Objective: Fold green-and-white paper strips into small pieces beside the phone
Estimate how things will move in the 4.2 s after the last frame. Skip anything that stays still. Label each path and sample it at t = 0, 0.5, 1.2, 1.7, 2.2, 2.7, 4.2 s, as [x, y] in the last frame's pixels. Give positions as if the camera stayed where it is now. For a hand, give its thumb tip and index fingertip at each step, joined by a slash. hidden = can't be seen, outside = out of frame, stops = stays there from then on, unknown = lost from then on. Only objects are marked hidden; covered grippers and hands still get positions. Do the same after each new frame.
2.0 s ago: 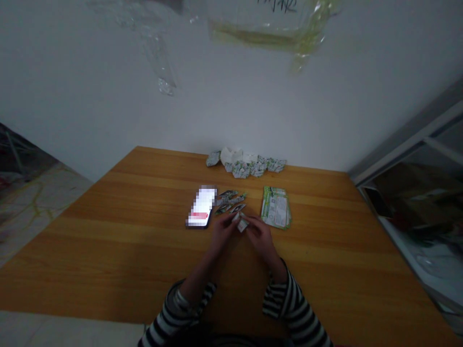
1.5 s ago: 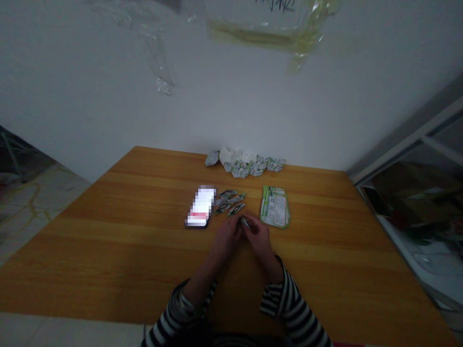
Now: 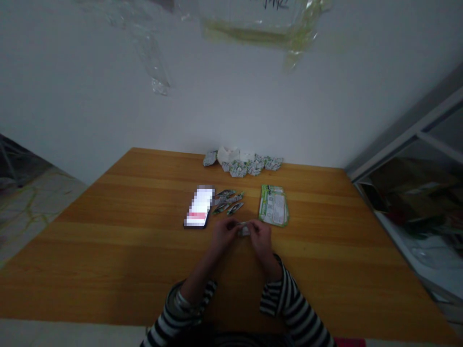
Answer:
left hand: [243, 225]/[240, 228] [241, 222]/[239, 228] [240, 219]/[240, 220] [243, 225]/[242, 217] [242, 229]/[242, 224] [242, 223]/[241, 225] [237, 218]/[234, 217]
right hand: [247, 222]/[244, 229] [246, 223]/[241, 222] [251, 219]/[249, 208] [250, 221]/[247, 218] [248, 229]/[247, 226] [251, 223]/[250, 226] [246, 220]/[245, 222]

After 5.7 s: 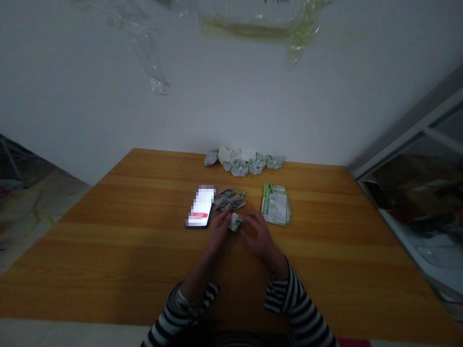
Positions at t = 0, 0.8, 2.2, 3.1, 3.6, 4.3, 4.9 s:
green-and-white folded paper piece: [236, 223] [245, 221] [244, 228] [247, 224] [246, 225] [249, 221] [239, 224]
left hand: [234, 215]/[234, 208] [242, 221]/[244, 223] [246, 222]/[248, 226] [245, 220]/[243, 222] [243, 219]/[240, 226] [248, 225]/[253, 223] [238, 225]/[239, 220]
right hand: [243, 231]/[240, 216] [250, 222]/[249, 223] [247, 222]/[252, 215] [245, 223]/[248, 211] [244, 224]/[245, 212] [250, 217]/[242, 217] [244, 228]/[239, 219]

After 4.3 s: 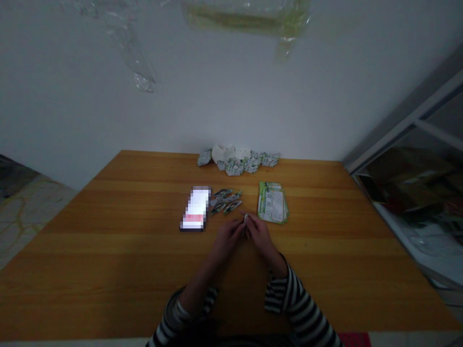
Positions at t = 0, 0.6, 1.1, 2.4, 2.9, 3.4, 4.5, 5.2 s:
green-and-white folded paper piece: [246, 221] [236, 224] [236, 221] [242, 223] [242, 219] [238, 222] [241, 226] [243, 235]
left hand: [245, 225]/[250, 223] [235, 226]/[235, 221] [236, 220]/[232, 215] [239, 222]/[241, 220] [240, 221]/[241, 219] [232, 220]/[236, 219] [242, 230]/[237, 229] [243, 248]/[240, 237]
right hand: [246, 218]/[239, 217] [241, 229]/[235, 220] [242, 224]/[239, 223] [243, 220]/[243, 220] [245, 218]/[243, 217] [244, 219]/[241, 219] [246, 226]/[247, 229] [248, 238]/[248, 239]

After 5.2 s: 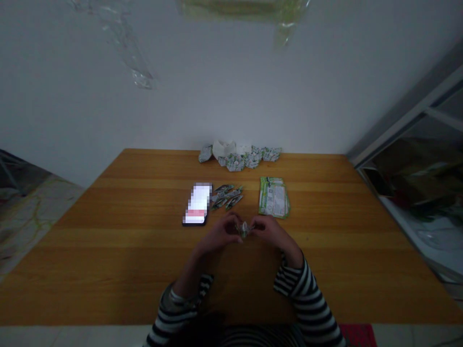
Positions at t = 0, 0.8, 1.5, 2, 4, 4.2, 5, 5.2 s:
green-and-white folded paper piece: [244, 229] [244, 226] [242, 220] [243, 224] [245, 220] [245, 216] [249, 211] [245, 214]
left hand: [244, 242]/[240, 231] [245, 235]/[238, 230] [243, 227]/[241, 213] [243, 225]/[245, 220] [243, 221]/[243, 216] [244, 220]/[245, 215] [246, 213]/[246, 208] [248, 217]/[246, 208]
right hand: [249, 233]/[249, 233] [249, 228]/[245, 228] [244, 223]/[242, 220] [247, 224]/[246, 209] [243, 218]/[242, 217] [245, 216]/[243, 214] [249, 211]/[246, 207] [245, 218]/[243, 212]

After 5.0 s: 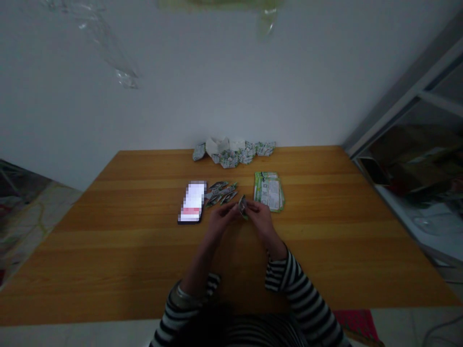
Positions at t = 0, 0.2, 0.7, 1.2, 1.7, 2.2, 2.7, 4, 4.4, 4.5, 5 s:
green-and-white folded paper piece: [242, 206] [238, 210] [237, 205] [238, 208] [241, 213] [238, 211] [234, 211] [235, 213] stops
right hand: [242, 207]/[240, 203] [238, 214]/[237, 208] [240, 208]/[239, 205] [243, 206]/[243, 213] [245, 206]/[244, 217] [240, 211]/[239, 208] [239, 215]/[235, 209] [240, 213]/[235, 217] [239, 216]/[232, 219] [239, 217]/[232, 220] [243, 215]/[235, 219]

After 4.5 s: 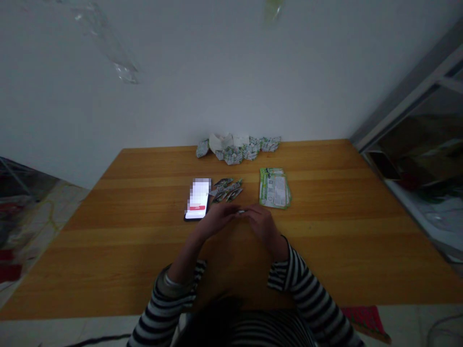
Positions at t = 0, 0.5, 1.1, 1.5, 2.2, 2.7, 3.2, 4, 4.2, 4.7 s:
green-and-white folded paper piece: [241, 212] [244, 210] [245, 206] [245, 206] [244, 207] [239, 203] [239, 206] [243, 203] stops
left hand: [238, 216]/[242, 212] [239, 215]/[243, 218] [239, 211]/[243, 202] [237, 210]/[241, 207] [242, 209]/[243, 204] [238, 206]/[238, 196] [238, 209]/[241, 203] [239, 208]/[241, 197] [239, 211]/[247, 197] [237, 206]/[238, 202]
right hand: [246, 214]/[239, 217] [250, 212]/[241, 216] [246, 210]/[244, 211] [244, 210]/[244, 202] [245, 208]/[244, 206] [244, 206]/[244, 202] [243, 208]/[241, 203] [243, 207]/[240, 197] [236, 213]/[231, 206] [242, 209]/[244, 204]

